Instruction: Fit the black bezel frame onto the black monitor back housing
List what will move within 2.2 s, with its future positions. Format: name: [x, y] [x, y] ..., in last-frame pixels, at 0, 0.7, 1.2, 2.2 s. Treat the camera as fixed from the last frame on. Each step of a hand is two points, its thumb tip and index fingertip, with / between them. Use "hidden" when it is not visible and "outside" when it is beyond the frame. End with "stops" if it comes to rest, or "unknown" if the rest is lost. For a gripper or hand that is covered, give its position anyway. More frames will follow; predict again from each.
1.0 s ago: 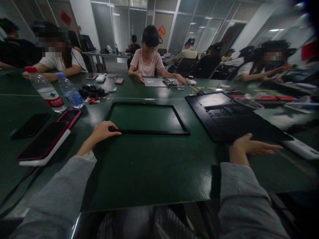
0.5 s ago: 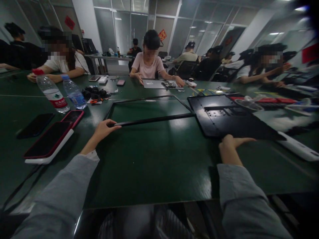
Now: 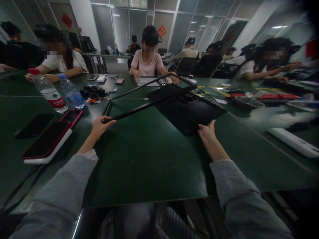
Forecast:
black bezel frame: [147, 97] [151, 108] [152, 110] [145, 112]
black monitor back housing: [185, 109] [152, 110] [152, 110] [145, 112]
left hand: [116, 121]/[112, 119] [124, 126]/[121, 123] [125, 127]/[124, 123] [107, 116]/[108, 118]
right hand: [196, 122]/[204, 111] [188, 116]/[190, 109] [188, 120]/[190, 113] [182, 119]/[183, 112]

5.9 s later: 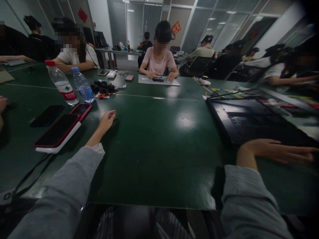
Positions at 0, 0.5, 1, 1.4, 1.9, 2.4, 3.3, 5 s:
black bezel frame: hidden [218, 92] [164, 101] [153, 111] [152, 118] [152, 118] [151, 116] [154, 60]
left hand: [114, 115]/[116, 111] [115, 113]/[114, 110] [119, 110]/[115, 108] [116, 115]/[116, 116] [115, 119]/[112, 117] [114, 119]/[112, 118] [127, 130]/[122, 128] [117, 107]/[115, 113]

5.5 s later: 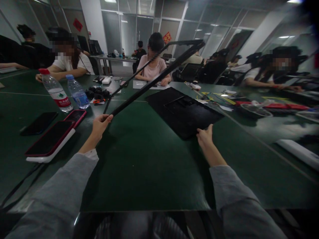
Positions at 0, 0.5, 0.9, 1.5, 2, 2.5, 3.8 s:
black bezel frame: [150, 76] [156, 107] [155, 110] [157, 113] [155, 116] stops
black monitor back housing: [182, 112] [155, 114] stops
left hand: [114, 113]/[110, 118] [124, 125]/[119, 122] [125, 125]/[122, 123] [128, 127]/[123, 124] [118, 120]/[115, 117] [117, 118]/[117, 117] [116, 121]/[113, 116]
right hand: [194, 125]/[206, 116] [210, 113]/[197, 116] [192, 123]/[195, 116] [192, 124]/[195, 119] stops

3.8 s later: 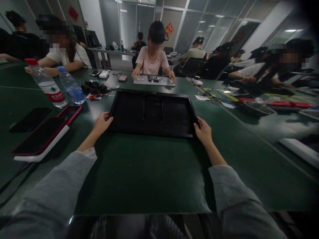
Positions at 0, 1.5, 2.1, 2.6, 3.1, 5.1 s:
black bezel frame: [153, 112] [145, 115] [146, 116] [148, 118] [150, 122] [242, 119]
black monitor back housing: [153, 113] [145, 115] [147, 117] [148, 119] [150, 121] [240, 120]
left hand: [112, 118]/[110, 113] [105, 113]/[106, 115] [107, 116]/[106, 110] unknown
right hand: [193, 123]/[195, 116] [184, 122]/[187, 118] [187, 121]/[188, 118] [187, 121]/[188, 115] [189, 122]/[188, 118] [256, 142]/[288, 156]

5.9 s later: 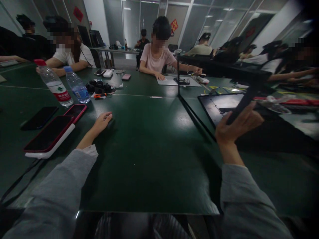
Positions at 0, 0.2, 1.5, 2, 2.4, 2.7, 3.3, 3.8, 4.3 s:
black bezel frame: [217, 93] [206, 92] [148, 115] [148, 118] [149, 117] [149, 117] [149, 116] [149, 118] [152, 116]
left hand: [112, 115]/[113, 113] [111, 113]/[109, 109] [111, 119]/[110, 121] [111, 120]/[110, 122] [111, 120]/[110, 121] [112, 120]/[110, 120] [111, 119]/[109, 119] [111, 116]/[110, 116] [130, 132]/[126, 127]
right hand: [227, 115]/[248, 103] [234, 114]/[262, 102] [192, 124]/[192, 117] [191, 126]/[191, 119] [191, 126]/[192, 118] [192, 127]/[192, 118] [192, 127]/[191, 118] [192, 127]/[191, 119] [194, 126]/[195, 118]

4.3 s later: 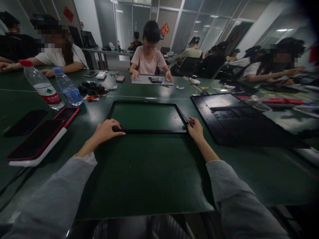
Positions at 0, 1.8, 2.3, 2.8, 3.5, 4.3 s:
black bezel frame: [147, 117] [149, 80] [155, 96] [153, 108] [154, 112] [153, 113]
black monitor back housing: [235, 119] [202, 110] [157, 111] [154, 111] stops
left hand: [125, 134]/[121, 129] [114, 116]/[109, 116] [118, 122]/[113, 119] [121, 123]/[120, 119] [124, 126]/[121, 123] [111, 119]/[111, 117]
right hand: [187, 126]/[188, 118] [202, 127]/[227, 126] [200, 116]/[198, 114] [192, 120]/[195, 112] [191, 124]/[193, 117] [193, 123]/[194, 117]

